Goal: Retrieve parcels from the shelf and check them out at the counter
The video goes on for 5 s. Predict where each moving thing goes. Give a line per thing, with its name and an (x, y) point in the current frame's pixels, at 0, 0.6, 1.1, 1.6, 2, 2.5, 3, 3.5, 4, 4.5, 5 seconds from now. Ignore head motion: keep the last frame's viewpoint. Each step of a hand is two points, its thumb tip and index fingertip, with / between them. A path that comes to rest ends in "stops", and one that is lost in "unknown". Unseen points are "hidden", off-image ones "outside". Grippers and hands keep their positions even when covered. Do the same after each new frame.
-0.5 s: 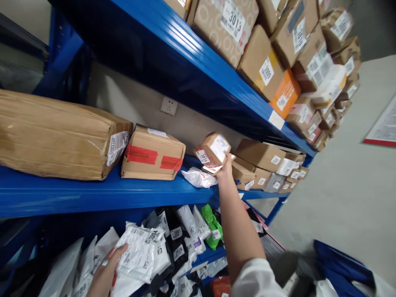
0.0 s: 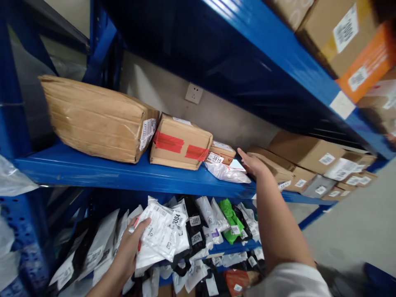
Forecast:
bunch of flat white labeled mailers: (161, 233) (167, 243) (170, 264) (173, 293) outside (173, 232) (197, 240) (200, 247) (198, 250) (179, 232) (169, 232)
white mailer with red mark, labeled 3007: (144, 228) (144, 228) (144, 228) (144, 228) (144, 228) (144, 228) (144, 228) (143, 227) (129, 237) (128, 238) (130, 235)
left hand: (151, 217)/(148, 213) (162, 228)/(158, 225) (168, 243)/(163, 238) (162, 237)/(164, 258) (177, 249)/(179, 244) (155, 243)/(158, 238) (174, 243)/(171, 234) (157, 249)/(155, 238) (175, 241)/(172, 236) (160, 237)/(158, 244) (163, 256)/(160, 246)

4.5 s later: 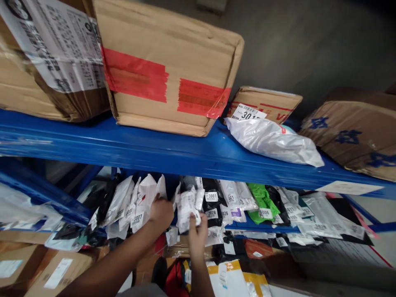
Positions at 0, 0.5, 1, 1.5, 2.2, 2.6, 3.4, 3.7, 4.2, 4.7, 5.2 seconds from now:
bunch of flat white labeled mailers: (189, 207) (180, 204) (174, 209) (175, 209) (174, 211) (173, 211) (195, 224) (202, 243) (181, 247) (179, 244) (178, 242)
left hand: (171, 207)/(169, 212) (172, 225)/(171, 215) (160, 218)/(166, 209) (160, 219)/(163, 207) (159, 218)/(163, 208) (159, 218)/(163, 207) (167, 230)/(172, 214) (169, 232)/(173, 217) (166, 233)/(169, 221) (166, 233)/(168, 222) (167, 234)/(170, 225)
right hand: (193, 214)/(194, 217) (181, 211)/(181, 206) (176, 217)/(174, 221) (180, 217)/(179, 220) (181, 217)/(180, 221) unknown

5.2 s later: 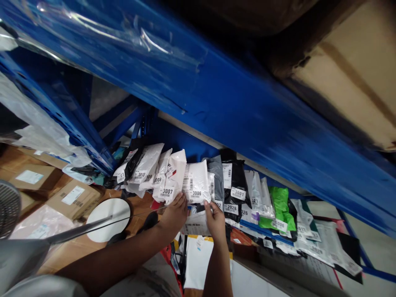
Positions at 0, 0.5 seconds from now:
bunch of flat white labeled mailers: (198, 223) (186, 212)
left hand: (187, 210)/(190, 203) (175, 211)/(168, 189)
right hand: (205, 201)/(202, 203) (185, 200)/(185, 195)

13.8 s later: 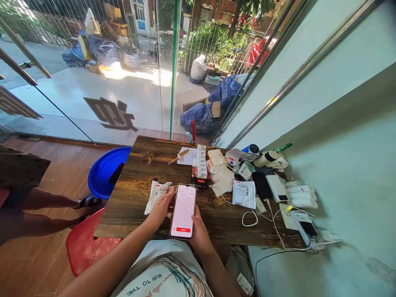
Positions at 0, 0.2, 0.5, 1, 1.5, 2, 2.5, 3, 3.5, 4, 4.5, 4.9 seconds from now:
small brown cardboard box with red-printed tape: (171, 203) (170, 202) (175, 201) (175, 201) (179, 198) (180, 198) (181, 197) (181, 198) (177, 197) stops
smartphone: (184, 211) (185, 212) (189, 212) (200, 210) (205, 210) (204, 208) (202, 208) (204, 208) (204, 208) (199, 206) (197, 207) (195, 207)
left hand: (173, 191)/(181, 195) (166, 194)/(170, 192) (152, 208)/(153, 204) (149, 208)/(145, 205) (173, 217)/(178, 204) (173, 216)/(176, 201) (173, 216)/(176, 199) (174, 216)/(178, 199) (165, 204)/(165, 197) (153, 200)/(150, 199) stops
right hand: (191, 214)/(188, 200) (187, 227)/(189, 202) (187, 228)/(193, 203) (197, 222)/(204, 201) (202, 221)/(209, 203) (202, 221)/(207, 203) (200, 221)/(207, 202) (201, 220)/(208, 201) (201, 220)/(208, 202) (197, 218)/(204, 199) (195, 218)/(202, 200) (193, 218)/(200, 199)

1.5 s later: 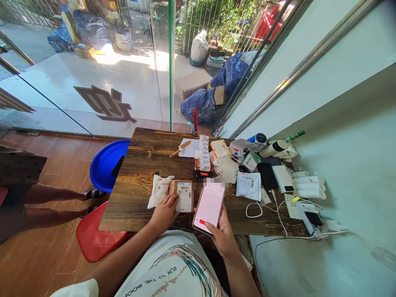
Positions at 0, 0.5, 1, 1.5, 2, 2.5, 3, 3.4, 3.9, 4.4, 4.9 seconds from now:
smartphone: (209, 207) (208, 205) (206, 205) (208, 205) (208, 205) (203, 203) (201, 204) (199, 204) (197, 205) (197, 206) (193, 208)
left hand: (176, 212)/(180, 199) (176, 211)/(178, 195) (176, 211)/(178, 194) (177, 211)/(181, 193) (168, 199)/(166, 192) (155, 194)/(152, 193) (155, 194)/(152, 194) (154, 194)/(152, 195) (154, 194)/(152, 196) (151, 193)/(146, 191) (185, 198)/(193, 202)
right hand: (206, 220)/(213, 199) (206, 220)/(211, 199) (205, 220)/(211, 198) (205, 219)/(212, 197) (206, 218)/(212, 197) (201, 216)/(208, 195) (199, 217)/(206, 196) (197, 217)/(204, 195) (195, 218)/(202, 196) (195, 220)/(202, 197) (192, 226)/(196, 200)

